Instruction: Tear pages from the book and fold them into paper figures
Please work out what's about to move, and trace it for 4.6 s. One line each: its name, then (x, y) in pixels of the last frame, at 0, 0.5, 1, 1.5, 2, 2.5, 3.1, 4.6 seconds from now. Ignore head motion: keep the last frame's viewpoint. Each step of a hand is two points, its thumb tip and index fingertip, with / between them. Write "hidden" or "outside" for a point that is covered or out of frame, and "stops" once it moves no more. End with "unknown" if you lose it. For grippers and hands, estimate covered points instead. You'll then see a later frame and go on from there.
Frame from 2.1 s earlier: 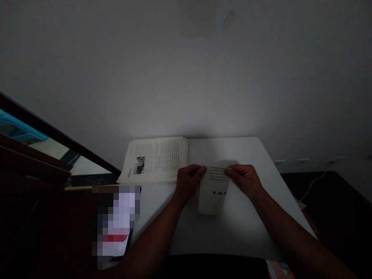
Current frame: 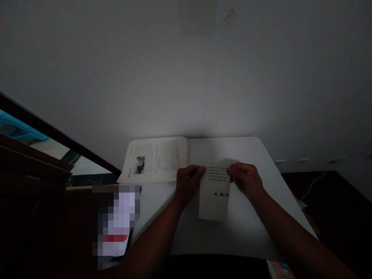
folded printed book page: (214, 193) (216, 191) (216, 190) (214, 188) (214, 185) (214, 185) (214, 186) (220, 169)
left hand: (204, 169)/(205, 174) (204, 170)/(203, 174) (202, 167)/(201, 168) (217, 168)/(218, 169) (215, 167)/(216, 168) (215, 167)/(217, 169) (215, 167)/(217, 168) (204, 155)/(205, 156)
right hand: (228, 171)/(230, 176) (226, 171)/(226, 173) (225, 171)/(225, 173) (222, 172)/(223, 174) (223, 171)/(222, 171) (223, 174)/(221, 170) (224, 181)/(221, 170) (230, 167)/(228, 162)

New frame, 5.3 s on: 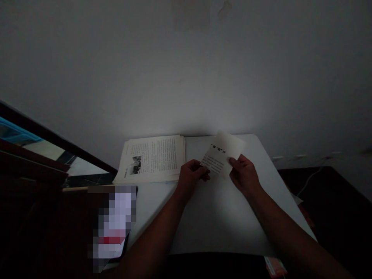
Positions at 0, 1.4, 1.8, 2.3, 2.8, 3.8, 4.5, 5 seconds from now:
folded printed book page: (223, 155) (210, 155) (210, 153) (214, 150) (215, 148) (214, 149) (212, 153) (211, 155)
left hand: (208, 169)/(205, 170) (206, 163)/(203, 174) (207, 164)/(204, 175) (212, 166)/(212, 179) (212, 166)/(212, 178) (214, 167)/(214, 180) (212, 168)/(207, 175) (198, 160)/(193, 165)
right hand: (229, 160)/(227, 156) (224, 163)/(224, 173) (224, 164)/(223, 177) (219, 169)/(221, 181) (218, 168)/(220, 178) (218, 168)/(220, 180) (215, 174)/(217, 179) (216, 177)/(215, 178)

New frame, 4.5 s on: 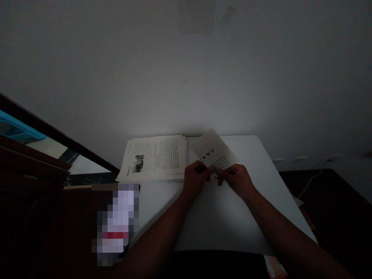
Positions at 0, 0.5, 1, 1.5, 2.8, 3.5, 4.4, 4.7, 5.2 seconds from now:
folded printed book page: (214, 153) (213, 154) (212, 155) (211, 154) (209, 159) (210, 168) (210, 163) (209, 163) (212, 168)
left hand: (214, 167)/(209, 173) (200, 159)/(195, 164) (195, 155)/(193, 159) (195, 155)/(191, 164) (209, 169)/(213, 158) (207, 167)/(208, 166) (211, 181)/(213, 183) (207, 190)/(211, 189) (205, 195)/(211, 194)
right hand: (217, 173)/(219, 178) (217, 176)/(217, 177) (218, 175)/(218, 177) (220, 169)/(221, 173) (220, 170)/(223, 172) (219, 175)/(216, 174) (229, 161)/(229, 165) (227, 164)/(232, 165) (222, 172)/(220, 170)

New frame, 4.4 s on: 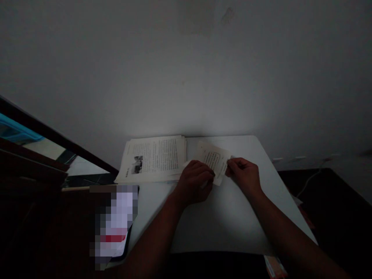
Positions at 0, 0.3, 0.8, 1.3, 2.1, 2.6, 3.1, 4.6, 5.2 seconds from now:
folded printed book page: (209, 164) (208, 164) (211, 169) (212, 170) (214, 169) (216, 169) (217, 169) (213, 167) (209, 162)
left hand: (210, 182)/(212, 184) (206, 191)/(211, 190) (204, 196)/(210, 195) (208, 199)/(213, 192) (208, 182)/(207, 183) (211, 173)/(207, 175) (211, 171)/(207, 172) (197, 169)/(201, 168) (204, 174)/(197, 154)
right hand: (229, 161)/(228, 166) (226, 165)/(231, 165) (221, 173)/(219, 170) (222, 176)/(219, 172) (221, 178)/(220, 176) (223, 182)/(219, 181) (220, 181)/(219, 180) (225, 188)/(219, 177) (214, 190)/(211, 181)

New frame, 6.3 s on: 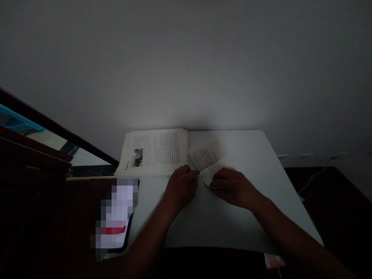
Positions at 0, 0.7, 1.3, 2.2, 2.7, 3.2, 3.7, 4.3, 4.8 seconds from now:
left hand: (196, 179)/(200, 174) (200, 179)/(199, 177) (200, 173)/(198, 175) (219, 195)/(215, 176) (220, 195)/(215, 177) (219, 195)/(214, 177) (219, 195)/(213, 176) (218, 195)/(209, 175) (218, 195)/(208, 175)
right hand: (215, 189)/(211, 189) (220, 177)/(221, 180) (220, 170)/(224, 176) (223, 171)/(227, 178) stops

